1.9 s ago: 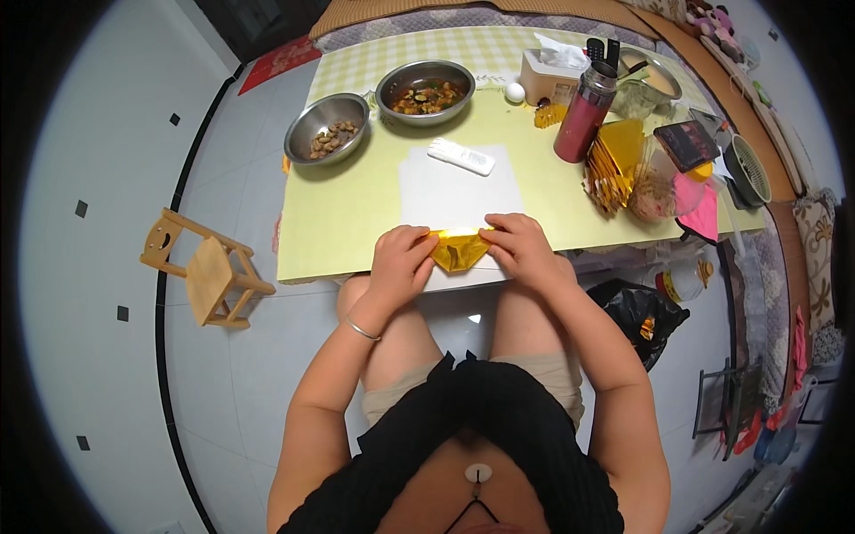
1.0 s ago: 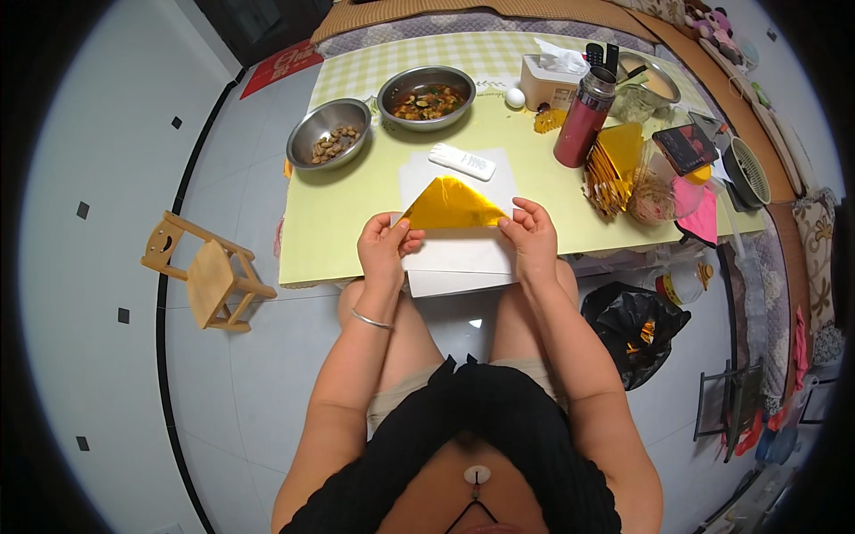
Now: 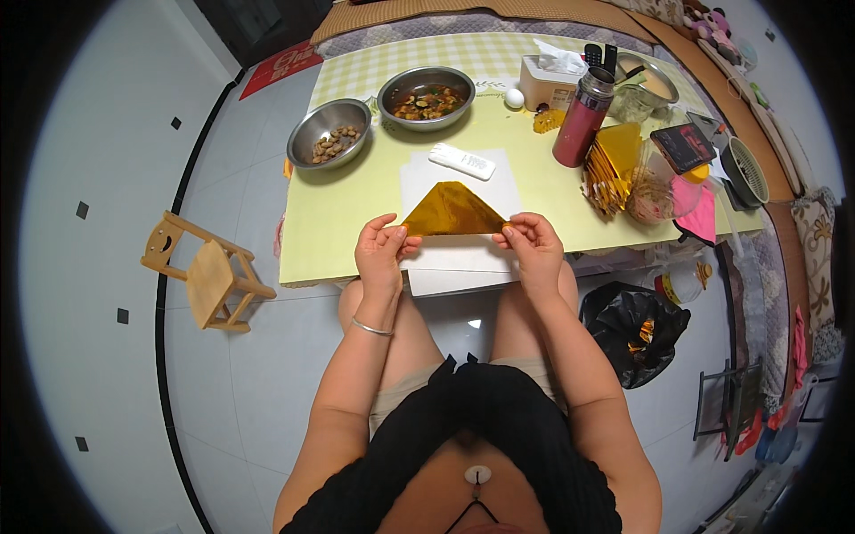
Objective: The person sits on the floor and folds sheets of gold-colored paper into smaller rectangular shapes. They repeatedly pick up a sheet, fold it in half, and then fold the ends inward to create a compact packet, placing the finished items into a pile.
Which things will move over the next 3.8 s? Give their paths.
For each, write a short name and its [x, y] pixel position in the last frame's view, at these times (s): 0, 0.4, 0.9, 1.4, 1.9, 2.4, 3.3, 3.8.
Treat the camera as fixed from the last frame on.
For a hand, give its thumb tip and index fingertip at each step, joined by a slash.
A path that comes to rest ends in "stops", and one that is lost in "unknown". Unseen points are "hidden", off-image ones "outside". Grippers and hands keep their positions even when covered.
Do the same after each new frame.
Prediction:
gold foil paper sheet: [452, 212] [456, 218] [465, 225] [471, 228] [494, 224] [609, 151] [623, 141] [623, 141]
gold foil paper sheet: [458, 246] [458, 246] [458, 246] [458, 246] [458, 246] [458, 246] [458, 246] [454, 224]
left hand: [399, 226]/[399, 220] [400, 231]/[402, 222] [408, 235]/[410, 229] [421, 245]/[419, 240] [444, 245]/[444, 239] [583, 187]/[577, 189] [546, 183]/[536, 190] [426, 281]/[429, 247]
right hand: [508, 228]/[506, 216] [507, 231]/[501, 226] [512, 237]/[506, 236] [517, 238]/[514, 239] [548, 229]/[544, 223] [567, 263]/[559, 255] [525, 263]/[526, 249] [489, 273]/[481, 237]

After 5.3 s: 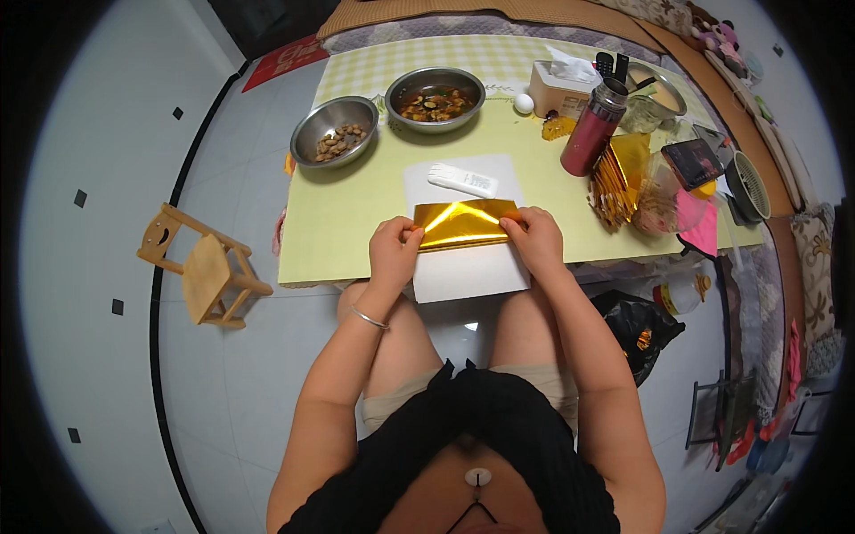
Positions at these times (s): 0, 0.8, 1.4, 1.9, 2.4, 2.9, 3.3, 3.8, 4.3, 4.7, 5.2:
gold foil paper sheet: [465, 224] [464, 222] [463, 222] [470, 219] [470, 222] [466, 227] [461, 231] [468, 240] stops
left hand: [419, 232]/[413, 230] [418, 231]/[408, 217] [418, 228]/[407, 212] [465, 283]/[474, 237] [422, 264]/[415, 230] [414, 223]/[408, 213] [412, 228]/[414, 228] [415, 246]/[406, 250] [417, 251]/[403, 256] [417, 250]/[406, 252] [429, 265]/[449, 244]
right hand: [503, 224]/[509, 220] [503, 214]/[517, 217] [500, 213]/[513, 214] [505, 206]/[517, 176] [500, 247]/[508, 217] [494, 219]/[504, 196] [503, 206]/[501, 208] [506, 225]/[510, 236] [506, 233]/[517, 245] [506, 234]/[518, 241] [469, 277]/[471, 236]

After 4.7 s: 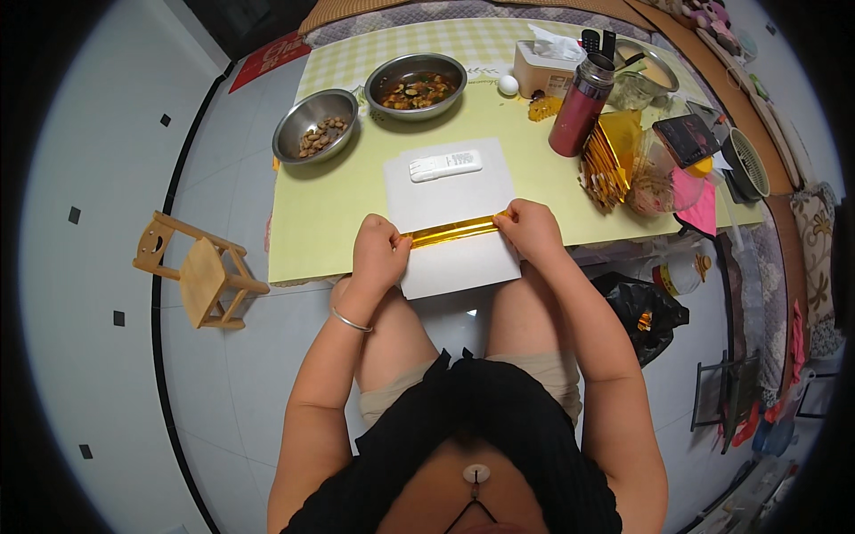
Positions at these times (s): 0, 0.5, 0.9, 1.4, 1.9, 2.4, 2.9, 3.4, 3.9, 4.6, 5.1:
gold foil paper sheet: [452, 232] [450, 229] [455, 230] [443, 232] [462, 159] [445, 237] [447, 229] [450, 237] [452, 235] [455, 231] [456, 226]
left hand: [406, 240]/[395, 243] [418, 254]/[438, 232] [480, 276]/[457, 215] [442, 262]/[413, 235] [423, 160]/[420, 162] [406, 209]/[445, 206] [438, 290]/[439, 244] [421, 270]/[422, 262] [414, 242]/[406, 236] [468, 276]/[448, 223] [464, 294]/[459, 235]
right hand: [497, 219]/[510, 226] [460, 265]/[460, 222] [484, 252]/[486, 214] [487, 231]/[485, 223] [491, 197]/[526, 146] [502, 248]/[489, 227] [473, 270]/[466, 239] [481, 267]/[481, 257] [483, 214]/[493, 212] [482, 213]/[492, 212] [454, 267]/[460, 218]

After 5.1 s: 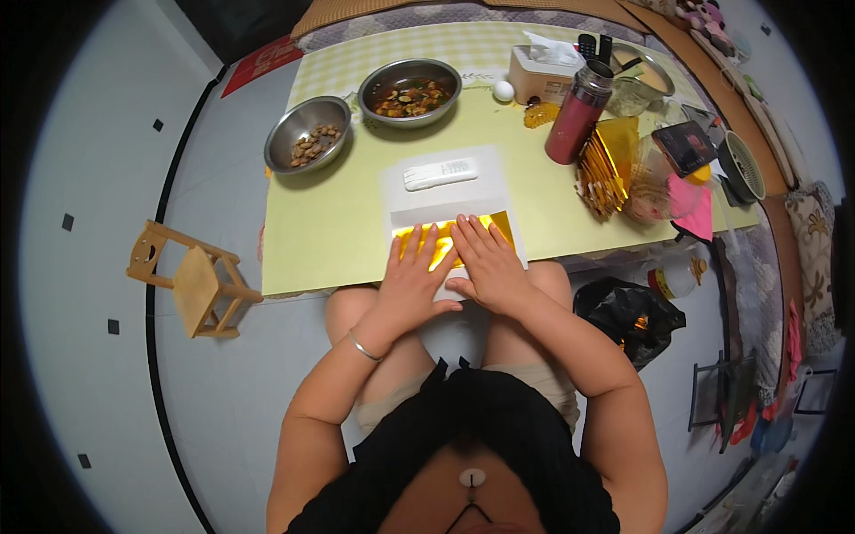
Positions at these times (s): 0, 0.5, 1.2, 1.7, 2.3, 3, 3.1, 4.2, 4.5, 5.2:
gold foil paper sheet: [452, 236] [450, 237] [443, 223] [441, 220] [436, 217] [437, 235] [439, 240] stops
left hand: [460, 305]/[455, 245] [478, 316]/[469, 250] [448, 263]/[452, 240] [463, 256]/[452, 247] [451, 233]/[440, 241] [423, 267]/[418, 241] [423, 274]/[419, 246] [430, 249]/[414, 244] [430, 249]/[413, 244] [445, 261]/[429, 256]
right hand: [450, 278]/[455, 228] [475, 270]/[476, 229] [484, 270]/[474, 241] [482, 244]/[485, 235] [464, 262]/[463, 226] [468, 293]/[451, 250] [473, 290]/[455, 251] [460, 262]/[458, 245] [459, 261]/[447, 236] [462, 260]/[452, 231]

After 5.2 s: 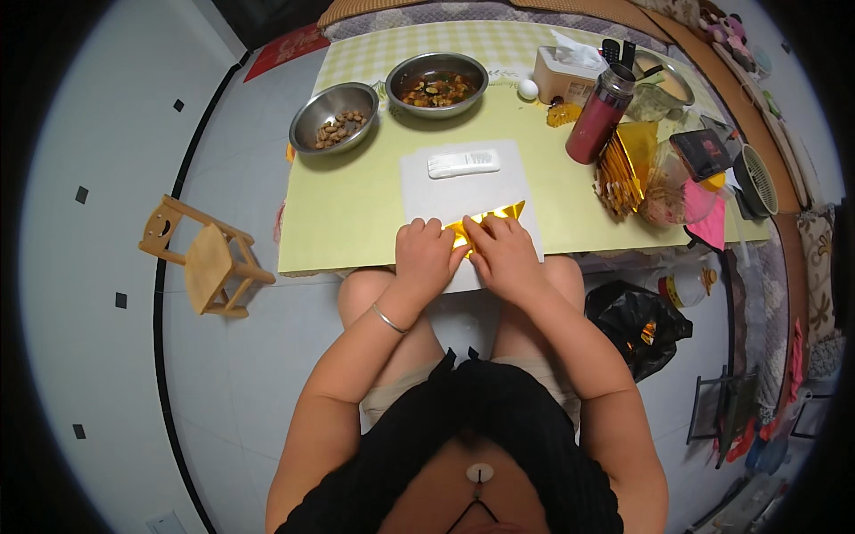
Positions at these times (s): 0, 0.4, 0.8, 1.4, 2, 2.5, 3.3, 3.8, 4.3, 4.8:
gold foil paper sheet: [464, 232] [473, 236] [477, 241] [471, 236] [473, 244] [461, 203] [452, 210] [503, 218] [625, 157] [638, 142]
left hand: [463, 249]/[447, 244] [452, 223]/[440, 203] [456, 235]/[458, 218] [474, 300]/[483, 250] [450, 255]/[460, 230] [420, 223]/[418, 218] [402, 227]/[398, 210] [458, 242]/[457, 238] [594, 180]/[590, 190] [631, 163]/[625, 176]
right hand: [479, 250]/[472, 220] [498, 205]/[489, 185] [494, 228]/[477, 212] [488, 258]/[491, 204] [498, 250]/[480, 218] [502, 211]/[505, 207] [509, 215]/[503, 211] [559, 216]/[555, 214] [647, 252]/[640, 241] [625, 262]/[620, 254]

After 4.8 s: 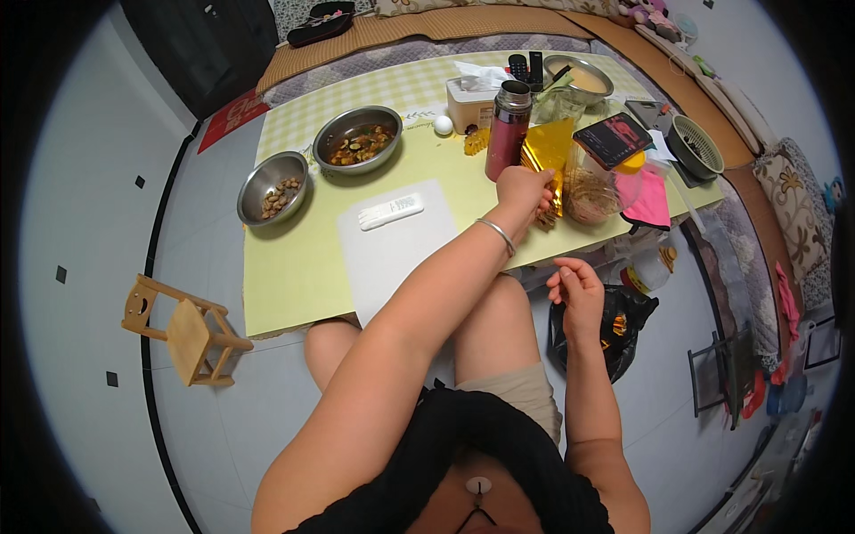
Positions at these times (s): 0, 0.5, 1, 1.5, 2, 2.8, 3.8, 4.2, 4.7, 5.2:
gold foil paper sheet: [399, 251] [408, 268] [401, 266] [404, 256] [399, 246] [399, 255] [399, 250] [398, 256] stops
left hand: [551, 172]/[547, 186] [395, 268]/[391, 260] [392, 342]/[381, 288] [372, 300]/[370, 288] [361, 273]/[354, 278] [355, 284]/[352, 290] [386, 301]/[402, 271] [363, 295]/[353, 268] [364, 267]/[353, 260] [356, 267]/[359, 270]
right hand: [563, 268]/[556, 262] [457, 310]/[440, 282] [456, 292]/[452, 286] [444, 272]/[445, 265] [446, 249]/[456, 248] [444, 248]/[458, 250] [402, 293]/[400, 250] [450, 261]/[455, 235] [438, 244]/[447, 220] [443, 231]/[444, 237]

